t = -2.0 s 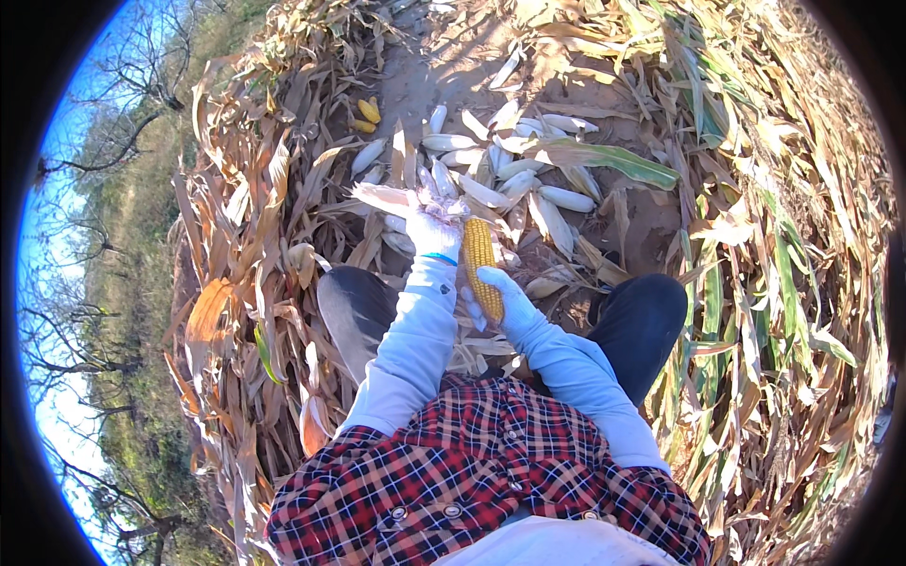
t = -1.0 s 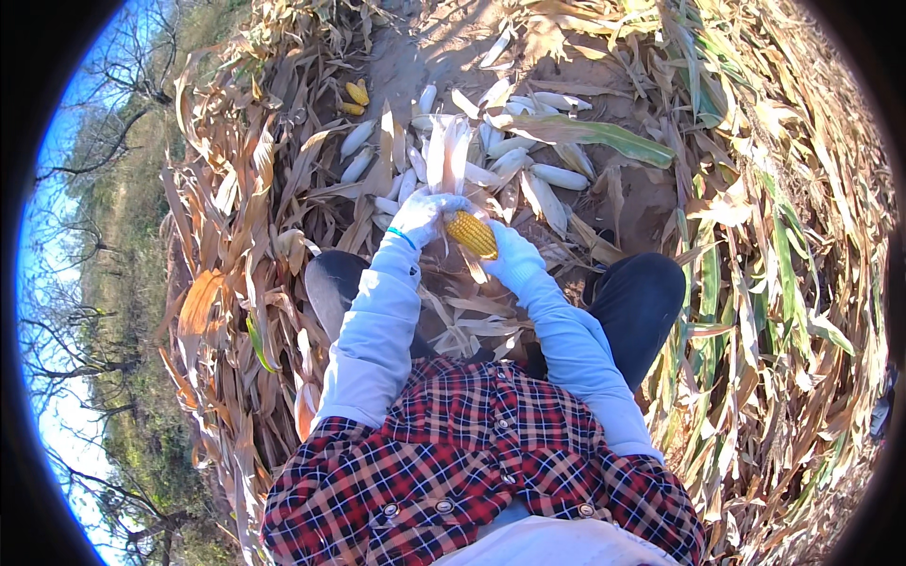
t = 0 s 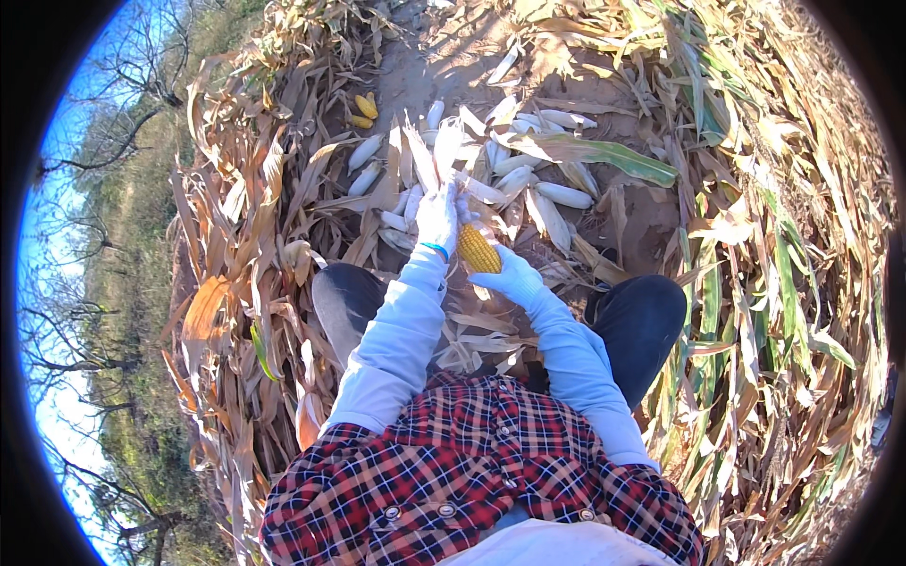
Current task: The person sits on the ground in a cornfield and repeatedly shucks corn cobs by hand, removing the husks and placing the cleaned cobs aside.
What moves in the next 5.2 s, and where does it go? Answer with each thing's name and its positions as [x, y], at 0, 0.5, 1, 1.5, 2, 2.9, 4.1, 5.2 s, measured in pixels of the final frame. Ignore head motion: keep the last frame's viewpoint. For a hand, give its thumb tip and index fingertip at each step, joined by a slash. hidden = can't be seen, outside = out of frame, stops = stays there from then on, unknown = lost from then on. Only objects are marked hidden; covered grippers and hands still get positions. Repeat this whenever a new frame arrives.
yellow corn cob: [478, 252] [481, 247] [480, 245] [480, 257] [491, 255] [490, 233] [392, 106] [372, 86]
pale dry corn husk: [439, 163] [430, 149] [444, 147] [457, 140] [441, 151] hidden hidden hidden
left hand: [447, 179]/[458, 187] [446, 171]/[460, 184] [454, 171]/[465, 183] [464, 166]/[473, 177] [456, 161]/[468, 168] [491, 232]/[498, 230] [391, 139]/[398, 145] [495, 326]/[493, 312]
right hand: [473, 279]/[490, 248] [472, 271]/[481, 249] [467, 270]/[476, 248] [469, 269]/[466, 250] [485, 253]/[477, 249] [479, 262]/[498, 227] [489, 274]/[491, 258] [480, 307]/[486, 294]

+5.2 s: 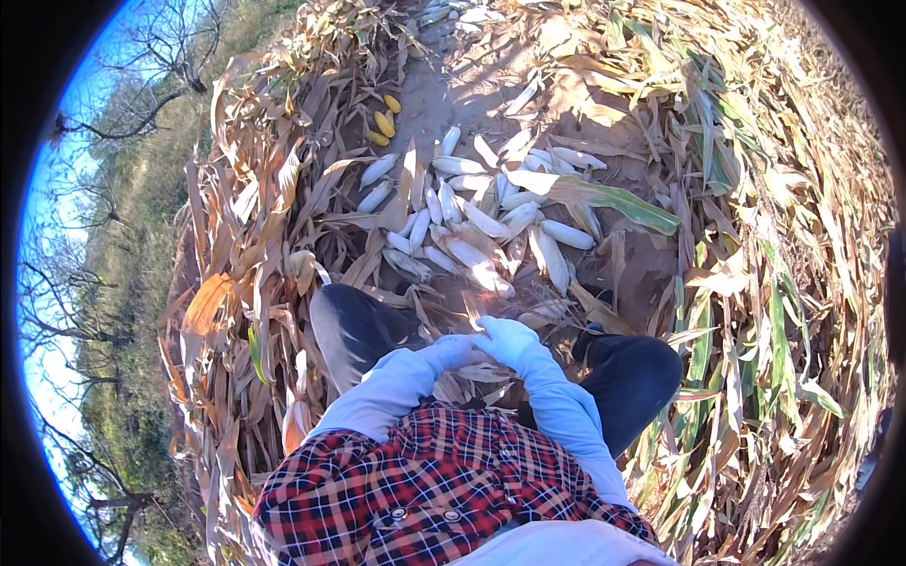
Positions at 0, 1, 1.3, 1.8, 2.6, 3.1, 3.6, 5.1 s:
ear of corn: [545, 311] [545, 311] [545, 311] [545, 311] [497, 287] [488, 273] [493, 282] [509, 283]
left hand: [486, 356]/[486, 342] [545, 334]/[545, 325] [561, 336]/[559, 328] [531, 353]/[538, 344] [466, 265]/[465, 238] [470, 254]/[471, 250] [469, 249]/[480, 245] [483, 268]/[480, 255]
right hand: [474, 338]/[481, 325] [495, 307]/[505, 291] [514, 306]/[522, 293] [507, 307]/[512, 294] [492, 301]/[486, 293] [468, 310]/[500, 279] [489, 293]/[487, 281] [498, 292]/[503, 275]

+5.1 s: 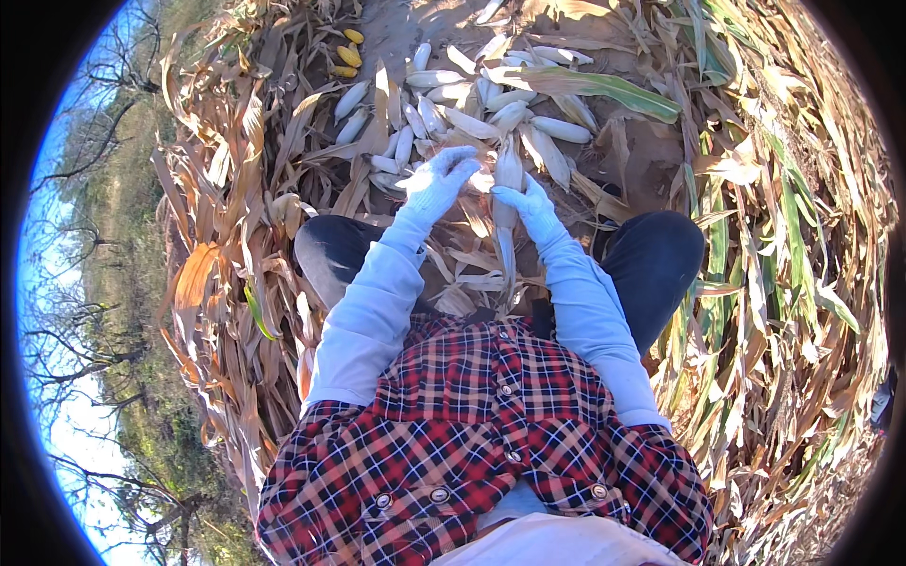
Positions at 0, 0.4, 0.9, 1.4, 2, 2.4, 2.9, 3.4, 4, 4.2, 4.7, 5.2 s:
pale dry corn husk: hidden hidden hidden hidden hidden hidden hidden hidden hidden hidden [483, 238] [492, 255]
left hand: [475, 166]/[470, 154] [487, 151]/[489, 150] [489, 168]/[501, 172] [456, 196]/[449, 183] [483, 152]/[474, 151] [479, 151]/[490, 151] [453, 244]/[451, 237] [488, 156]/[484, 146] [472, 149]/[484, 151] [471, 152]/[486, 152] [468, 269]/[471, 267] [484, 178]/[485, 170]
right hand: [495, 189]/[498, 172] [488, 195]/[488, 173] [521, 166]/[508, 162] [502, 176]/[509, 172] [477, 194]/[492, 177] [502, 173]/[506, 165] [507, 169]/[518, 164] [484, 188]/[504, 173] [486, 184]/[495, 164] [507, 170]/[513, 160] [530, 164]/[522, 167] [480, 197]/[491, 176]

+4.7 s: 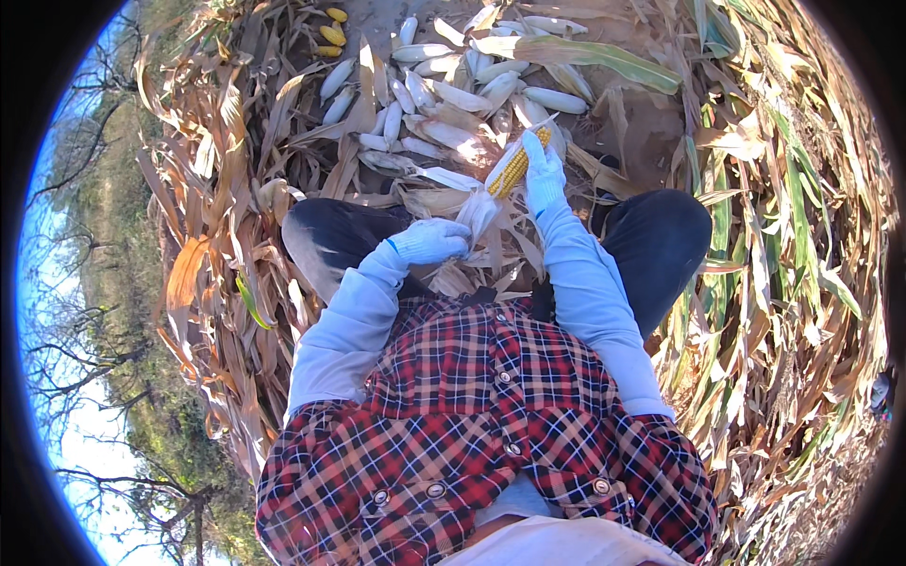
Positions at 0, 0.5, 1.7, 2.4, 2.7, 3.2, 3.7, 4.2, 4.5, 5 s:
ear of corn: [515, 164] [493, 169] [512, 156] [529, 167] [522, 185] [545, 170] [542, 158] [516, 193] [485, 234] [351, 16]
pale dry corn husk: [477, 215] [490, 231] [476, 209] [499, 243] [498, 257] [500, 256] [492, 224] stops
left hand: [463, 247]/[466, 244] [477, 152]/[478, 143] [490, 160]/[481, 139] [523, 207]/[504, 190] [518, 229]/[512, 214] [529, 215]/[513, 214] [512, 197]/[496, 186] [499, 194]/[517, 206] [486, 228]/[477, 225] [414, 118]/[416, 122]
right hand: [526, 136]/[517, 139] [474, 171]/[485, 149] [517, 137]/[518, 130] [549, 130]/[530, 135] [519, 138]/[509, 155] [558, 131]/[557, 139] [593, 127]/[548, 130] [597, 116]/[585, 110] [548, 126]/[544, 129] [487, 196]/[490, 192]

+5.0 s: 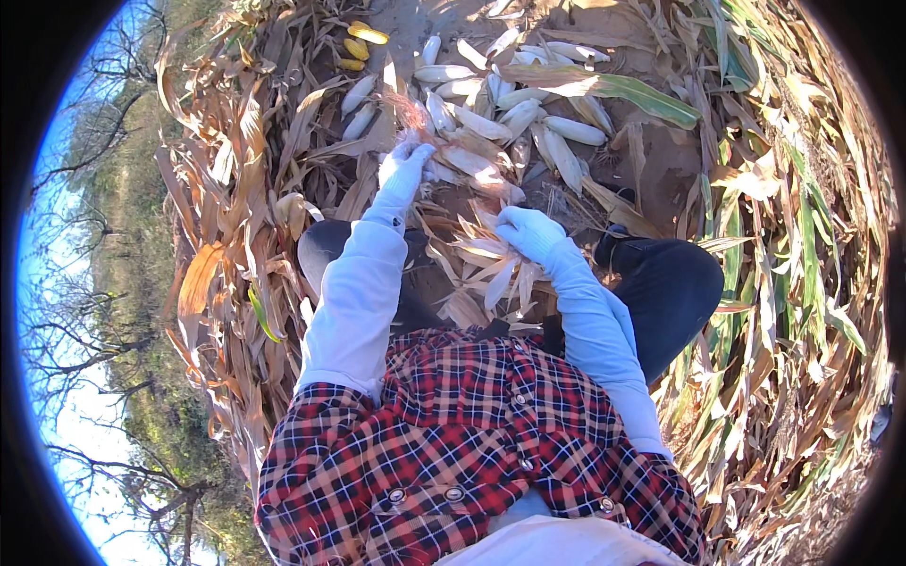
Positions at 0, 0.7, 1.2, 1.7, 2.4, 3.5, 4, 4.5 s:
large ear of corn with reddish silk: [473, 167] [488, 141] [482, 140] [467, 142] [464, 151] [450, 196] [472, 195] [513, 182]
left hand: [430, 147]/[432, 150] [476, 161]/[468, 142] [476, 155]/[480, 145] [492, 180]/[496, 190] [471, 172]/[469, 172] [456, 131]/[456, 128] [460, 134]/[459, 122] [494, 167]/[503, 163]
right hand: [500, 231]/[503, 226] [476, 261]/[481, 255] [468, 267]/[474, 259] [469, 263]/[476, 257] [481, 240]/[488, 229] [491, 201]/[487, 189] [517, 183]/[480, 190] [547, 170]/[508, 160]

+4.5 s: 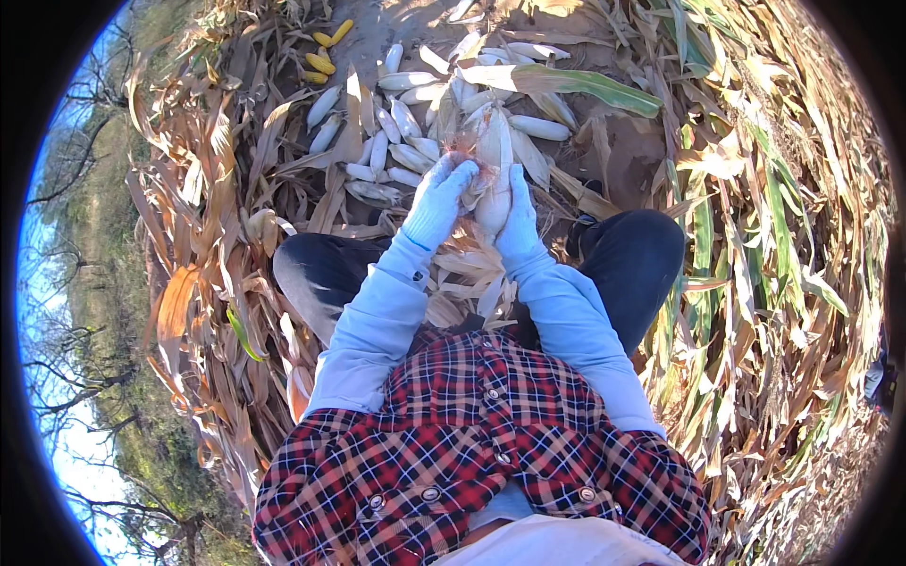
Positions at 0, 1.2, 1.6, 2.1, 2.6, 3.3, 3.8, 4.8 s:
large ear of corn with reddish silk: [490, 173] [522, 174] [506, 174] [492, 187] [484, 191] [480, 192] [490, 183] [532, 195]
left hand: [467, 166]/[475, 162] [436, 221]/[424, 210] [496, 234]/[473, 209] [477, 177]/[468, 154] [473, 156]/[468, 148] [471, 170]/[463, 157] [449, 162]/[453, 157] [449, 259]/[457, 259]
right hand: [519, 165]/[481, 158] [525, 162]/[528, 143] [510, 168]/[511, 148] [477, 189]/[485, 171] [468, 200]/[477, 172] [464, 208]/[474, 176] [496, 176]/[489, 160] [558, 166]/[548, 169]

